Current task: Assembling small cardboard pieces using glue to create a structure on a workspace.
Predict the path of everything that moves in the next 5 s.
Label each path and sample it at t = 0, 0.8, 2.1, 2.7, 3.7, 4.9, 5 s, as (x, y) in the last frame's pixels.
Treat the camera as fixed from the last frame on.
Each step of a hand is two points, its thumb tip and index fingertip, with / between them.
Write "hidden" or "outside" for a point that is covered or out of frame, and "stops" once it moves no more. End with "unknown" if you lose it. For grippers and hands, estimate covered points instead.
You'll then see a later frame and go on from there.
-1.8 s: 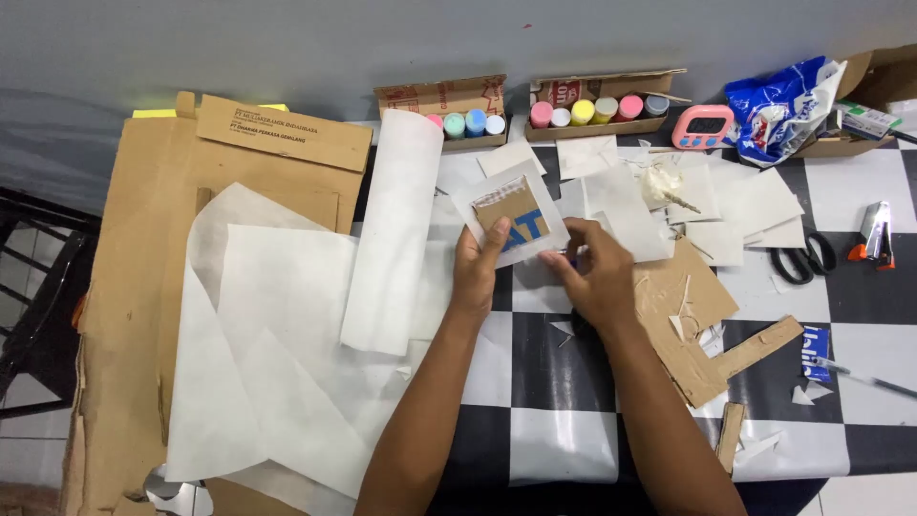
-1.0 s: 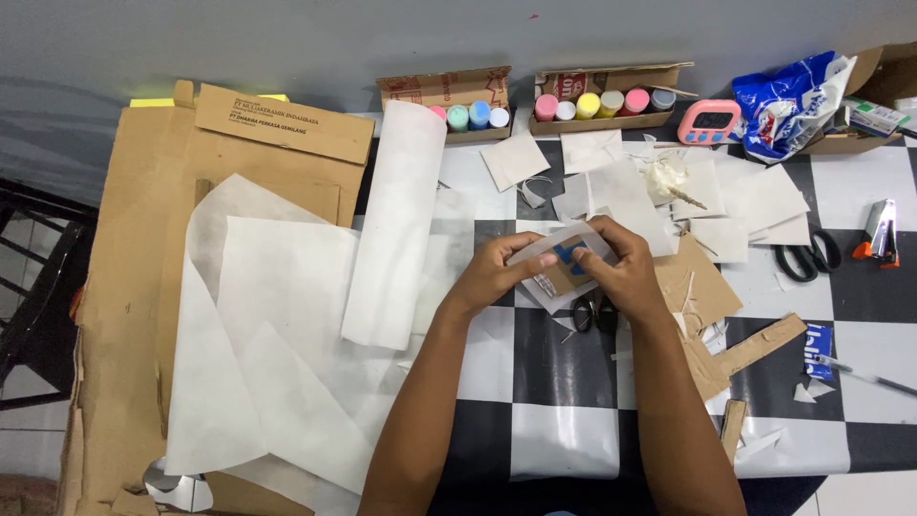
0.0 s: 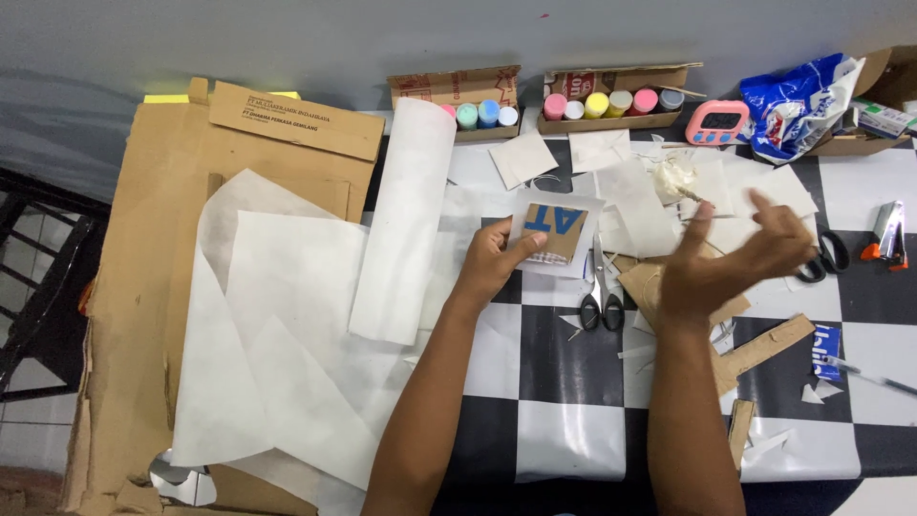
wooden glue spreader stick: (692, 195) (699, 189) (569, 215) (566, 212) (565, 209) (578, 206) (575, 206)
right hand: (713, 206)/(755, 197) (718, 197)/(723, 193) (602, 228)/(603, 217) (598, 220)/(597, 212) (600, 217)/(601, 209) (609, 215)/(611, 206) (607, 214)/(610, 207)

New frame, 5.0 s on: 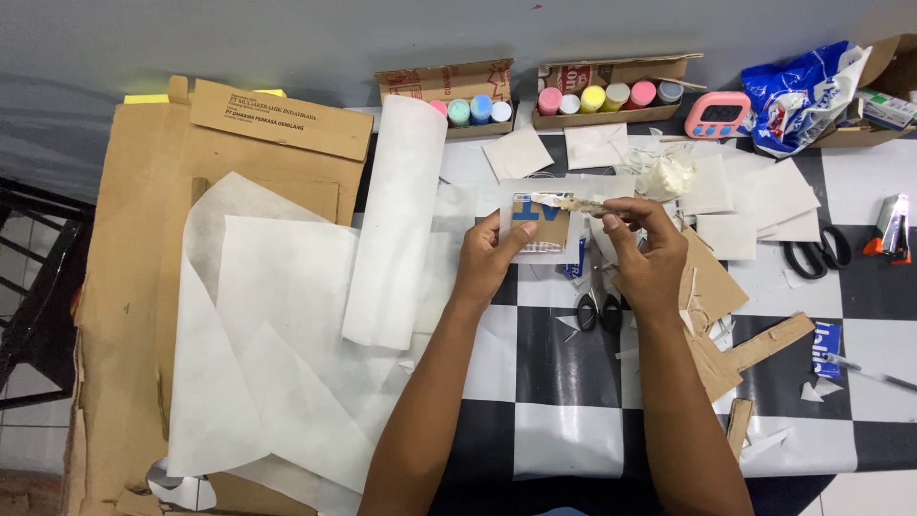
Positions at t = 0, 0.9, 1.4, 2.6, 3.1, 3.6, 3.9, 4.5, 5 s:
wooden glue spreader stick: (573, 204) (600, 193) (698, 184) (685, 192) (587, 207) stops
right hand: (606, 212)/(610, 204) (635, 204)/(637, 196) (718, 197)/(719, 192) (725, 204)/(725, 202) (626, 217)/(625, 206) stops

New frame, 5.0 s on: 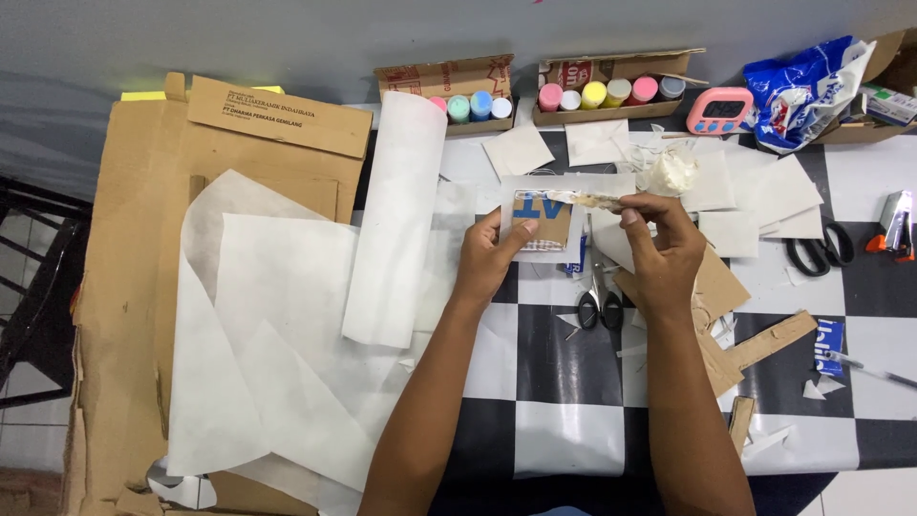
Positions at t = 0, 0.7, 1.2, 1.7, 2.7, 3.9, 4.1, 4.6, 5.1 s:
wooden glue spreader stick: (587, 199) (601, 195) (704, 181) (699, 183) (705, 183) (600, 200) (608, 198) (606, 199) (713, 183)
left hand: (544, 221)/(537, 233) (536, 218)/(535, 219) stops
right hand: (625, 205)/(623, 200) (638, 201)/(636, 194) (729, 195)/(741, 187) (720, 201)/(719, 189) (730, 202)/(743, 195) (638, 205)/(638, 200) (649, 205)/(650, 200) (645, 205)/(646, 198) (747, 206)/(747, 195)

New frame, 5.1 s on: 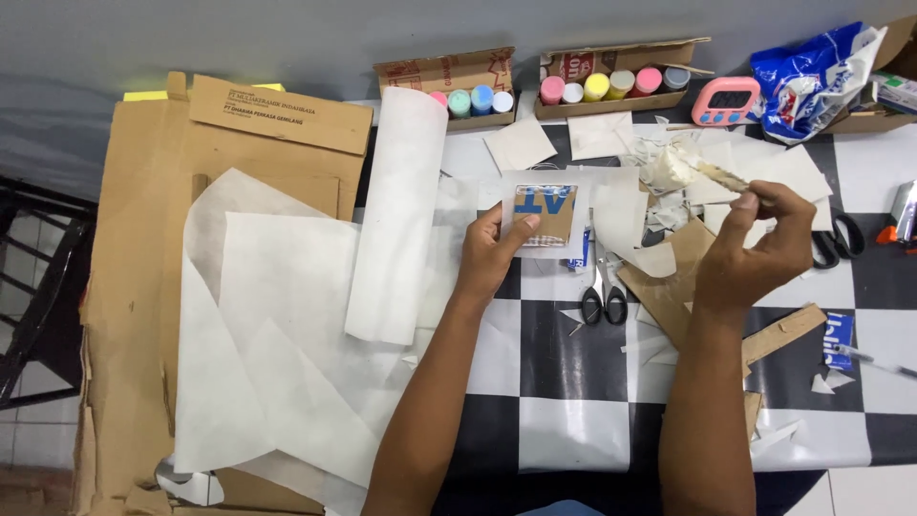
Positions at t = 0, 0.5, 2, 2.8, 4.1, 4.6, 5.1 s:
cardboard square with blue letters on white paper backing: (545, 214) (547, 216) (542, 215) (548, 215) (537, 212) (540, 210) (551, 239)
wooden glue spreader stick: (719, 175) (709, 177) (625, 193) (586, 197) (707, 183) stops
left hand: (534, 218)/(538, 210) (539, 221)/(541, 212) (545, 221)/(542, 222) (544, 217)/(544, 219) (527, 217)/(533, 205) (538, 215)/(533, 220) (558, 260)/(555, 231)
right hand: (755, 197)/(754, 187) (727, 191)/(721, 181) (668, 199)/(667, 191) (628, 203)/(628, 195) (688, 157)/(756, 118) (552, 219)/(565, 206) (580, 251)/(567, 236)

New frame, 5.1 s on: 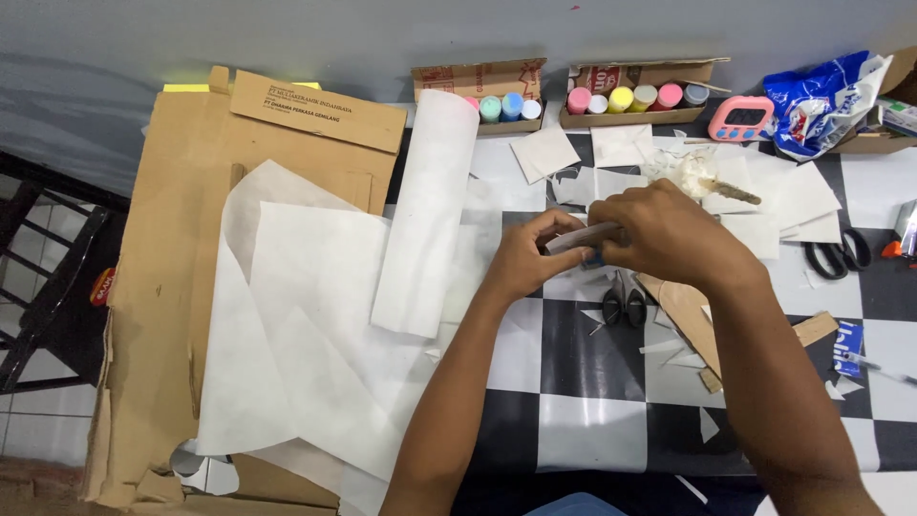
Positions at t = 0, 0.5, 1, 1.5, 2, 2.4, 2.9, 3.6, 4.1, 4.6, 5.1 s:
cardboard square with blue letters on white paper backing: (582, 238) (553, 194) (556, 214) (580, 243) (579, 254) (575, 252) (570, 241) (571, 244) (574, 258) stops
left hand: (588, 258)/(585, 230) (543, 201)/(529, 197) (555, 209)/(546, 197) (575, 238)/(572, 223) (577, 249)/(581, 230) (569, 247)/(570, 229) (567, 229)/(566, 220) (568, 233)/(567, 223) (568, 253)/(571, 237) (568, 248)/(572, 231) (560, 226)/(558, 234)
right hand: (609, 250)/(596, 236) (561, 213)/(579, 171) (561, 217)/(567, 192) (618, 193)/(595, 213) (584, 225)/(584, 225) (575, 225)/(580, 215) (584, 217)/(589, 207) (588, 226)/(595, 211) (581, 233)/(573, 223) (591, 239)/(581, 228) (591, 242)/(585, 231)

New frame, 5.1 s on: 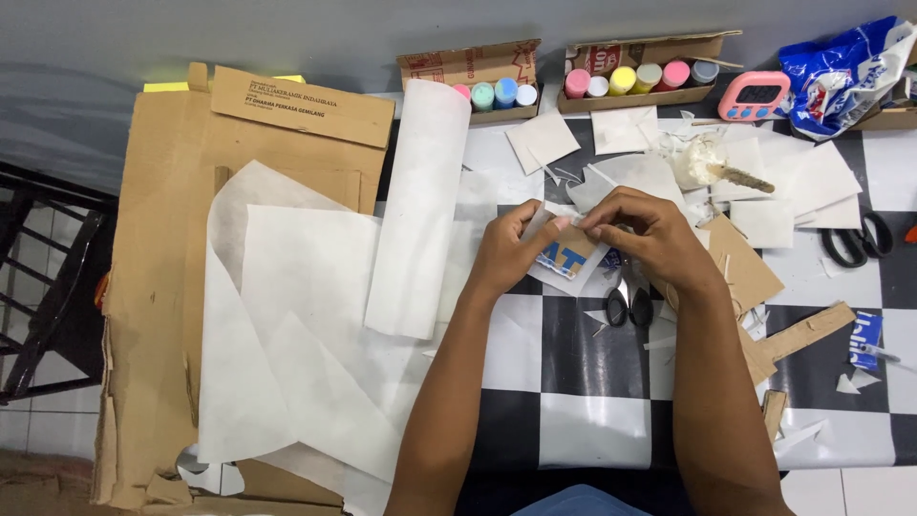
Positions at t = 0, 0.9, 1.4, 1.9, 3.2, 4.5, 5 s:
cardboard square with blue letters on white paper backing: (569, 248) (556, 221) (592, 234) (581, 201) (559, 215) (542, 212) (547, 200)
left hand: (557, 220)/(555, 227) (535, 198)/(539, 211) (558, 236)/(569, 219) (569, 225)/(582, 206) (557, 213)/(565, 219) (557, 222)/(544, 226) (521, 198)/(535, 180)
right hand: (590, 236)/(584, 224) (578, 224)/(585, 208) (587, 223)/(589, 206) (584, 205)/(598, 173) (586, 202)/(595, 192) (560, 239)/(562, 197) (565, 220)/(574, 187)

